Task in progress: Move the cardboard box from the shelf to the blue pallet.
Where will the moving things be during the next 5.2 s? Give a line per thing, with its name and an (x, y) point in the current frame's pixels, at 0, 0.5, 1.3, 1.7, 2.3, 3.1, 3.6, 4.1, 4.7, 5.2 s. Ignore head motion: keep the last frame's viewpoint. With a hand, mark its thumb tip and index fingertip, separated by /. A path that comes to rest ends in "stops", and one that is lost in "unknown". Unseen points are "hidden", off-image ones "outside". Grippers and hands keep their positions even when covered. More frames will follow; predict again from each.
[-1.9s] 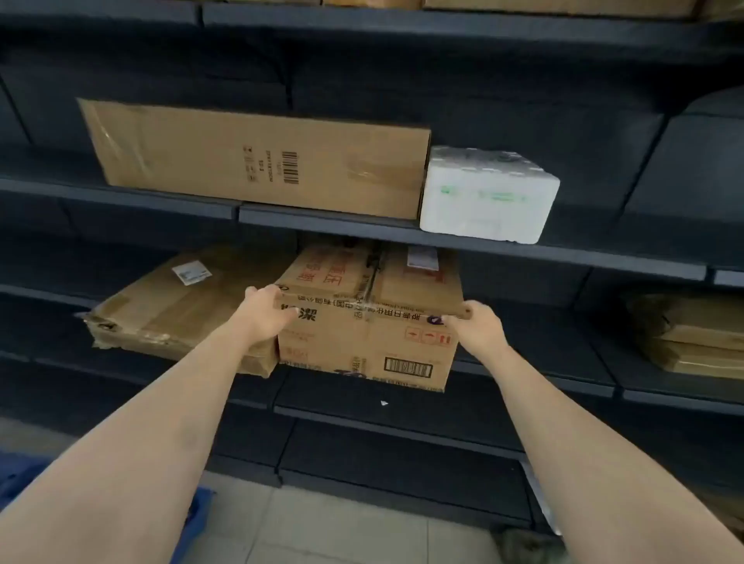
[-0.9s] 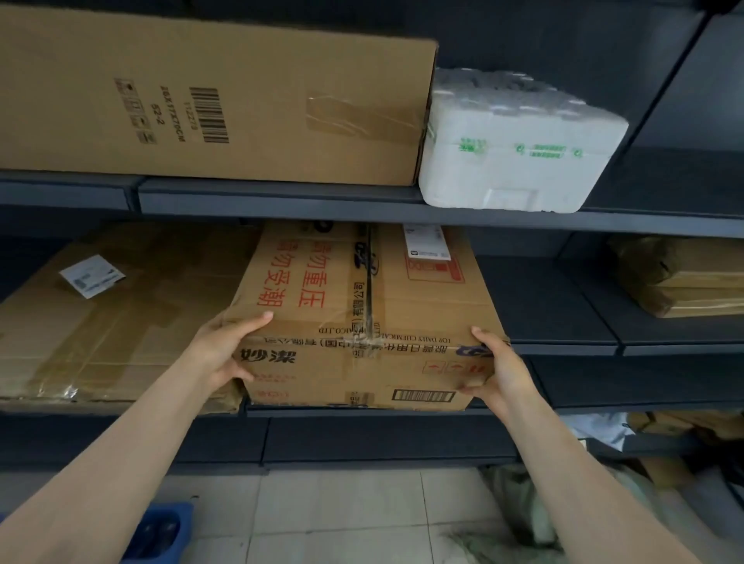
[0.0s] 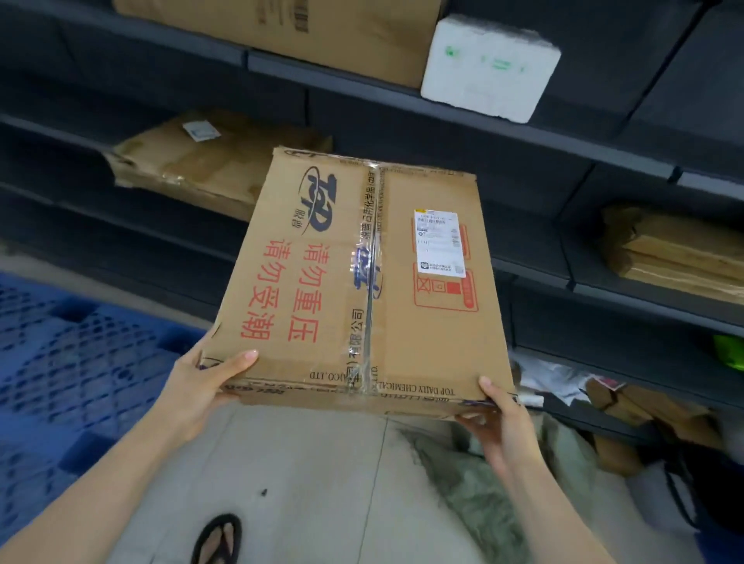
cardboard box with red Chinese print and TOP logo: (366, 279) outside hidden hidden outside outside outside outside outside hidden
left hand: (255, 356)/(251, 322) outside unknown
right hand: (477, 377)/(473, 369) (120, 512)/(142, 472) outside outside outside outside outside outside outside unknown

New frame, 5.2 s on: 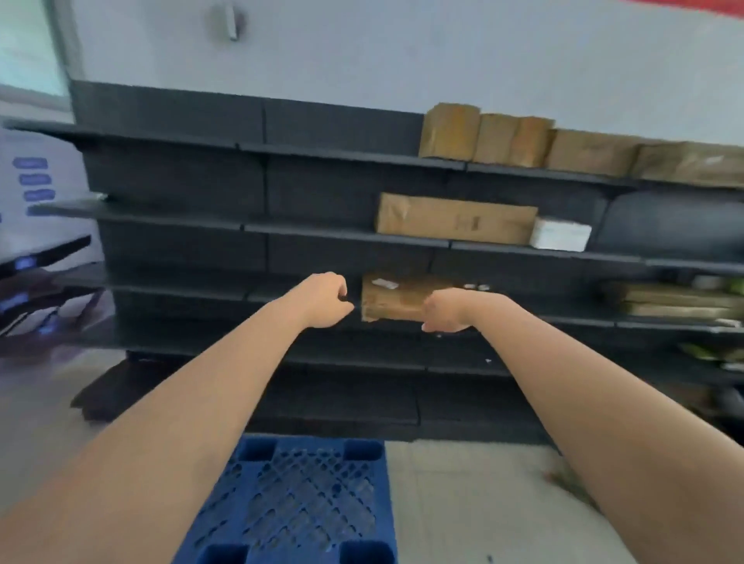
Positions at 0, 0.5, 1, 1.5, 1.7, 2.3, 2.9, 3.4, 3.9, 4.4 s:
left hand: (352, 302)/(345, 296) (665, 281)/(648, 270) (719, 241)/(711, 231) outside outside outside outside outside outside outside
right hand: (420, 324)/(425, 312) outside outside outside outside outside outside outside outside outside

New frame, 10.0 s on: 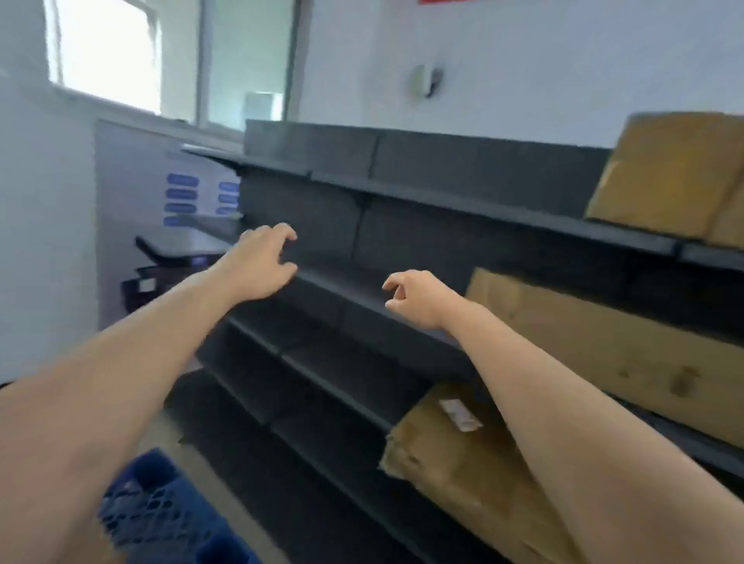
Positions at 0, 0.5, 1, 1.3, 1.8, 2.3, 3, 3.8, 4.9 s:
left hand: (294, 267)/(293, 239) outside unknown

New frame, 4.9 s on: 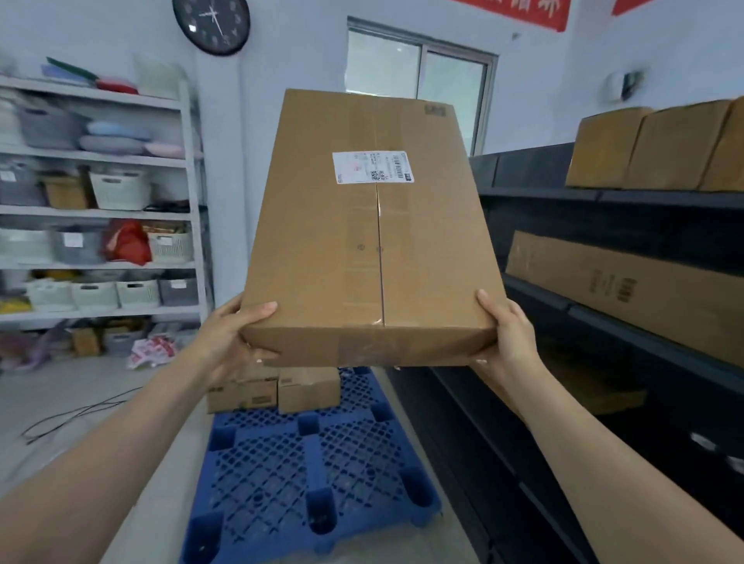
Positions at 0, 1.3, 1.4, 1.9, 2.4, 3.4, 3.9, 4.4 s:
large plain cardboard box with small QR code: (378, 233) (378, 288) (380, 299) (374, 337) (366, 351) (360, 354) (362, 361) (362, 361)
left hand: (280, 308)/(278, 294) (358, 294)/(353, 299) (359, 303)/(356, 306) (358, 339)/(355, 342) (354, 359)/(346, 365) (349, 374)/(346, 373) (341, 312)/(343, 311) (384, 221)/(388, 217)
right hand: (477, 291)/(487, 291) (411, 285)/(411, 288) (410, 296)/(411, 300) (399, 339)/(403, 343) (391, 356)/(394, 359) (382, 370)/(392, 371) (384, 317)/(388, 320) (412, 233)/(416, 231)

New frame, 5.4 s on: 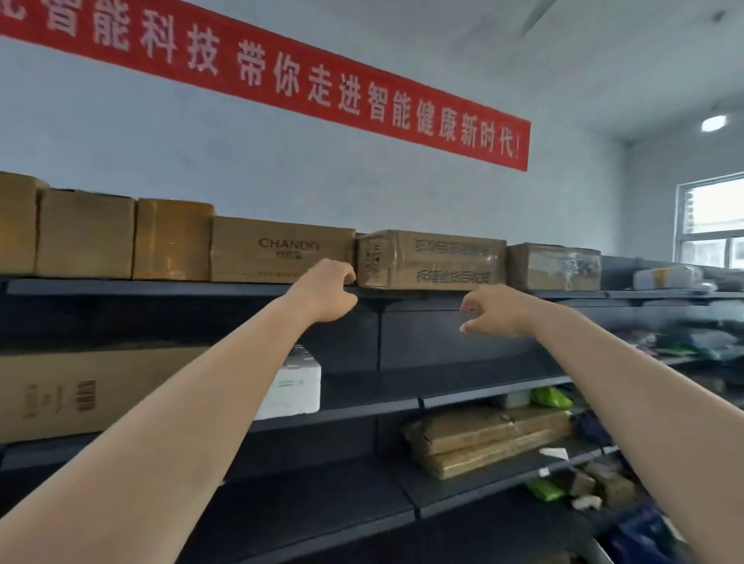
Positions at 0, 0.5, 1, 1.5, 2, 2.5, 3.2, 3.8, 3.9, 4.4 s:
flat cardboard box with yellow-marked label: (555, 267) (555, 267) (563, 269) (572, 280) (652, 327) outside hidden hidden hidden hidden
left hand: (351, 296)/(352, 277) (504, 291)/(502, 274) (535, 269)/(523, 270) (556, 259)/(540, 269) (652, 360)/(614, 347) outside unknown
right hand: (457, 327)/(460, 316) (604, 320)/(610, 318) (611, 280)/(619, 276) (627, 265)/(602, 280) (695, 352)/(689, 359) outside outside unknown

